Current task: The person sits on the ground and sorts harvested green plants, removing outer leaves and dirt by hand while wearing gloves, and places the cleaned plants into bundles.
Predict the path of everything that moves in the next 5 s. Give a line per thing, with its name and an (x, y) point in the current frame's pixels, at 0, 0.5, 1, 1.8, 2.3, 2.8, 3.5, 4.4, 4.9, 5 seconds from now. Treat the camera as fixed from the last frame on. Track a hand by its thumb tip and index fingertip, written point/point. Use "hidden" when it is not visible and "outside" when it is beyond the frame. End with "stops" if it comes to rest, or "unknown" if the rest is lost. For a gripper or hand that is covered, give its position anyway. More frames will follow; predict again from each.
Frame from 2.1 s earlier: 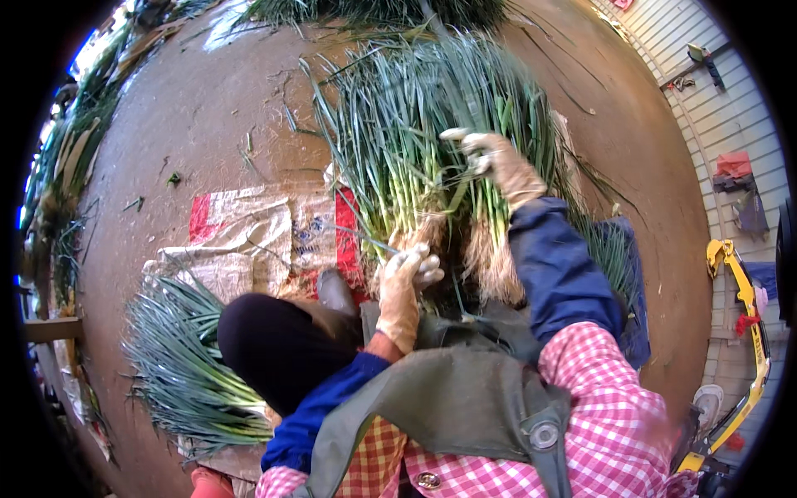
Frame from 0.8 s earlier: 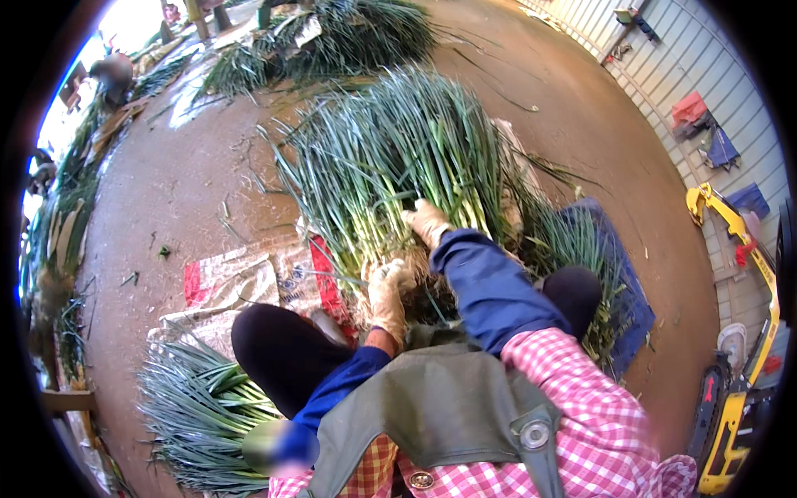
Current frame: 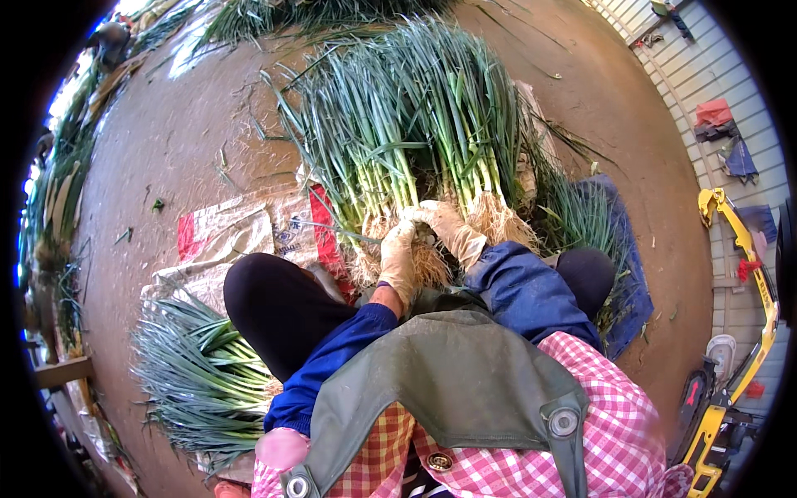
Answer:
bunch of green onions: (406, 193) (387, 203) (416, 190) (418, 196) (395, 195) (395, 193) (379, 197) stops
peeled onion leaves: hidden hidden hidden hidden (457, 255) (394, 220) (406, 230) (402, 149) (386, 152) (385, 160)
left hand: (411, 221)/(418, 222) (394, 216)/(403, 216) (432, 221)/(436, 225) (416, 219)/(426, 224) (380, 213)/(404, 212) (389, 211)/(406, 215) (375, 211)/(386, 217) (388, 218)/(394, 212) (395, 218)/(398, 212) (399, 217)/(399, 207)
right hand: (412, 213)/(408, 217) (463, 156)/(470, 153) (439, 161)/(444, 159) (422, 167)/(434, 175) (435, 201)/(429, 222) (397, 232)/(397, 218) (428, 251)/(418, 255) (416, 159)/(415, 164) (398, 175)/(398, 172) (410, 181)/(406, 186)

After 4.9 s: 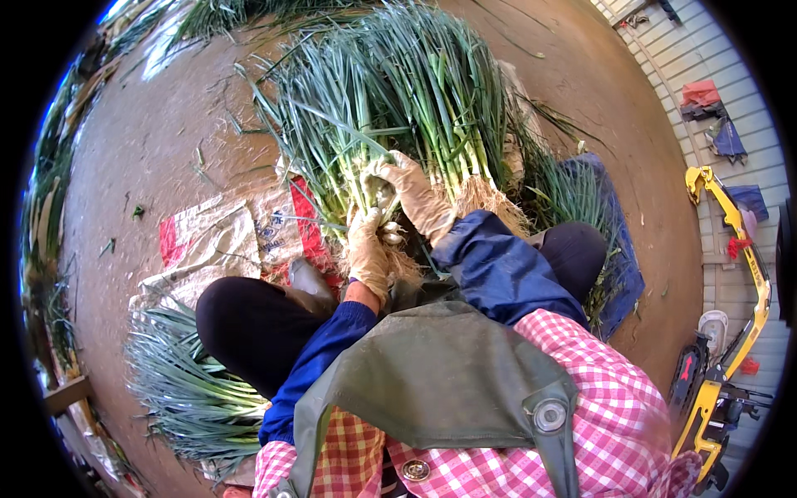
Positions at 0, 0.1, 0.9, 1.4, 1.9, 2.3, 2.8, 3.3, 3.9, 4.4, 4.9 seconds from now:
bunch of green onions: (361, 187) (359, 190) (362, 193) (378, 191) (341, 187) (372, 182) (346, 187) (348, 199) (362, 193) (367, 194) (365, 199)
peeled onion leaves: (367, 141) (367, 150) (540, 97) hidden hidden hidden hidden hidden hidden hidden hidden
long green onion leaf: hidden hidden hidden (424, 137) (468, 131) (507, 128) hidden hidden hidden hidden hidden
left hand: (380, 209)/(383, 202) (384, 208)/(384, 197) (373, 213)/(384, 208) (385, 217)/(401, 211) (365, 209)/(377, 207) (404, 200)/(406, 198) (346, 207)/(375, 204) (375, 218)/(384, 221) (374, 211)/(377, 211) (391, 214)/(401, 211) (387, 219)/(386, 218)
right hand: (381, 165)/(381, 161) (395, 170)/(390, 176) (577, 106)/(570, 128) (380, 154)/(377, 165) (386, 192)/(380, 183) (569, 162)/(555, 169) (449, 169)/(440, 175) (393, 280)/(398, 281) (386, 224)/(399, 224) (369, 161)/(368, 174) (378, 162)/(396, 167)

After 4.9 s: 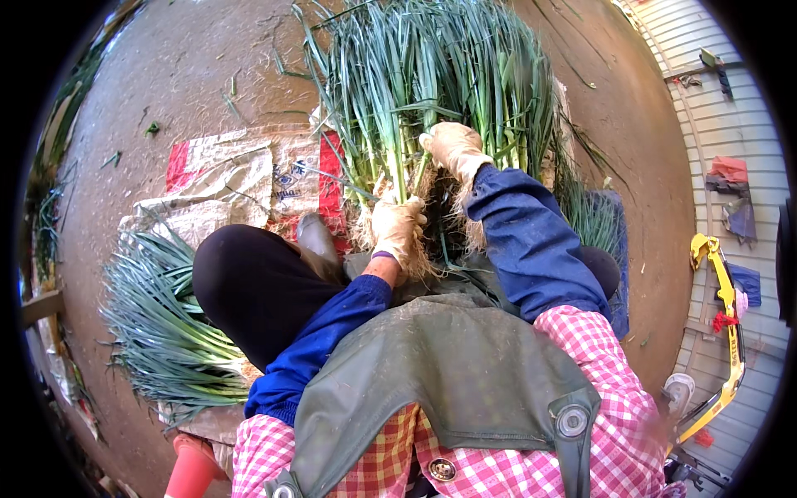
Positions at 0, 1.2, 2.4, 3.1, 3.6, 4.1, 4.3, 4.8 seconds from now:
bunch of green onions: (398, 172) (410, 176) (399, 104) (475, 166) (445, 172) (439, 175) (436, 167) (425, 171)
peeled onion leaf: (423, 156) (495, 176) (638, 294) hidden hidden hidden hidden hidden
green onion with roots: hidden hidden hidden (547, 159) (474, 180) (462, 174) (474, 169) (448, 170)
left hand: (417, 198)/(415, 197) (440, 214)/(436, 199) (378, 157)/(420, 123) (482, 208)/(490, 200) (459, 214)/(463, 222) (470, 211)/(481, 217) (447, 194)/(454, 205) (448, 200)/(447, 201)
right hand: (419, 139)/(434, 149) (524, 184)/(509, 189) (632, 308)/(639, 308) (527, 176)/(531, 182) (458, 243)/(457, 242) (476, 159)/(473, 170) (487, 185)/(468, 179) (501, 169)/(491, 174)

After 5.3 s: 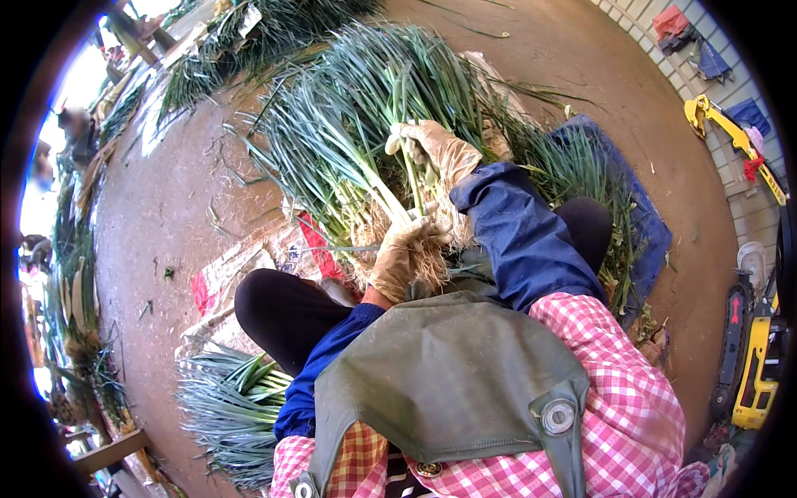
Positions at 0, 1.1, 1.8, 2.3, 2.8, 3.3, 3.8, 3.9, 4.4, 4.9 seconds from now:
bunch of green onions: (385, 197) (390, 197) (394, 201) (390, 201) (392, 197) (376, 202) (371, 200) (385, 206) (330, 175) (225, 163)
green onion with roots: (412, 181) (414, 175) (404, 174) (407, 165) (433, 157) (418, 185) (368, 169) (389, 175) hidden hidden
peeled onion leaf: (401, 134) (622, 163) hidden hidden hidden hidden hidden hidden hidden hidden
small clump of green onions: hidden hidden hidden hidden hidden hidden hidden (444, 151) (438, 155) (432, 130)
left hand: (423, 223)/(434, 211) (420, 216)/(428, 206) (430, 226)/(425, 205) (434, 230)/(438, 227) (429, 229)/(434, 228) (410, 224)/(411, 211) (413, 234)/(423, 230) (416, 233)/(427, 227) (344, 196)/(363, 182) (244, 205)/(256, 194)
right hand: (396, 130)/(395, 145) (633, 169)/(626, 174) (426, 184)/(425, 193) (413, 188)/(409, 195) (425, 194)/(434, 197) (441, 254)/(446, 244) (373, 194)/(382, 191) (397, 174)/(404, 176) (447, 176)/(450, 174) (430, 149)/(431, 156)

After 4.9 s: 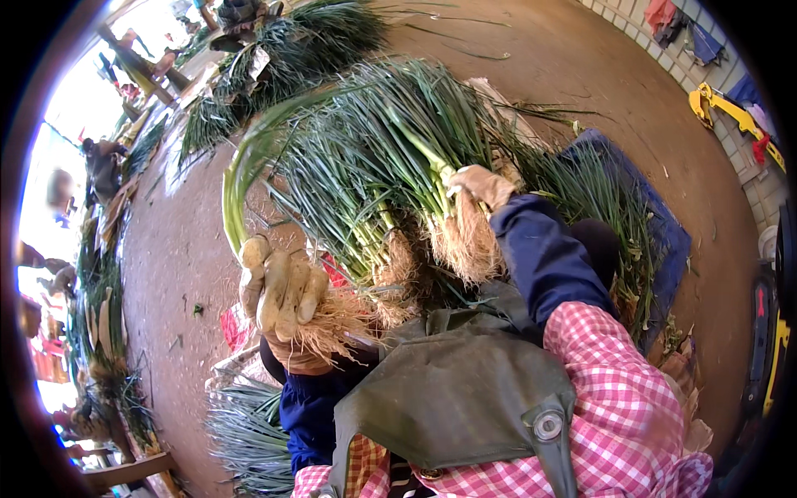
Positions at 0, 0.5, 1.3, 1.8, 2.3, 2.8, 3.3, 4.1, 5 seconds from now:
bunch of green onions: (239, 230) (378, 244) (383, 242) (391, 245) (380, 261) (385, 251) (380, 244) (381, 257) (402, 252)
small clump of green onions: (438, 168) (425, 190) (406, 208) (407, 214) (394, 223) (401, 222) (392, 208) (397, 226) (418, 223)
left hand: (260, 267)/(270, 258) (417, 253)/(425, 245) (414, 250)/(418, 250) (420, 251)/(429, 247) (408, 267)/(418, 266) (418, 257)/(427, 255) (400, 253)/(415, 247) (392, 259)/(403, 259) (441, 269)/(447, 269)
right hand: (439, 186)/(441, 193) (434, 216)/(437, 221) (419, 233)/(419, 239) (439, 181)/(445, 173) (398, 232)/(403, 232) (429, 190)/(422, 200) (402, 226)/(394, 233) (497, 260)/(492, 259) (406, 178)/(425, 168)

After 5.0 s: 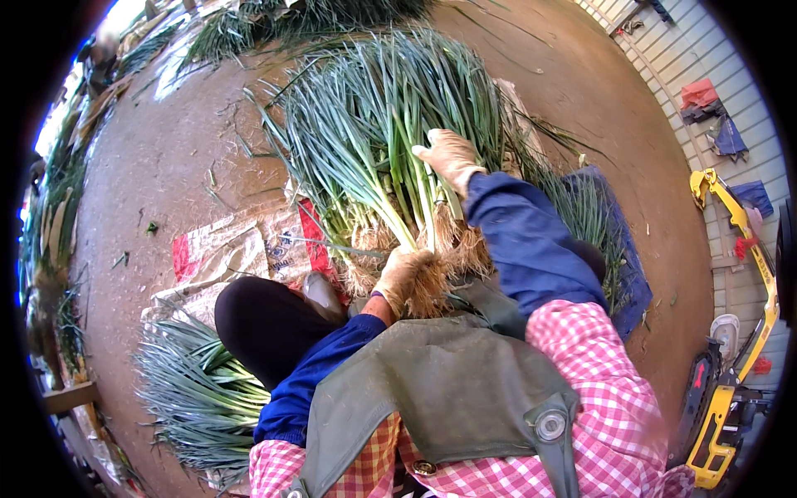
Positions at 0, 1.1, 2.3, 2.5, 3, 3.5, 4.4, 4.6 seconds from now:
bunch of green onions: (396, 224) (381, 225) (371, 223) (370, 222) (374, 222) (385, 220) (373, 216) (376, 215)
peeled onion leaf: (421, 139) (381, 217) hidden hidden hidden hidden hidden hidden
single slender green onion: hidden hidden hidden hidden hidden hidden (522, 167) (576, 180)
left hand: (432, 252)/(436, 254) (417, 249)/(418, 249) (407, 250)/(408, 249) (408, 243)/(408, 244) (406, 243)/(407, 241) (413, 242)/(413, 245) (412, 239)/(415, 239) (415, 237)/(418, 237)
right hand: (420, 151)/(441, 148) (421, 206)/(423, 203) (386, 206)/(404, 202) (392, 187)/(395, 188) (385, 206)/(395, 204) (384, 209)/(396, 202) (533, 174)/(515, 191) (589, 186)/(571, 201)

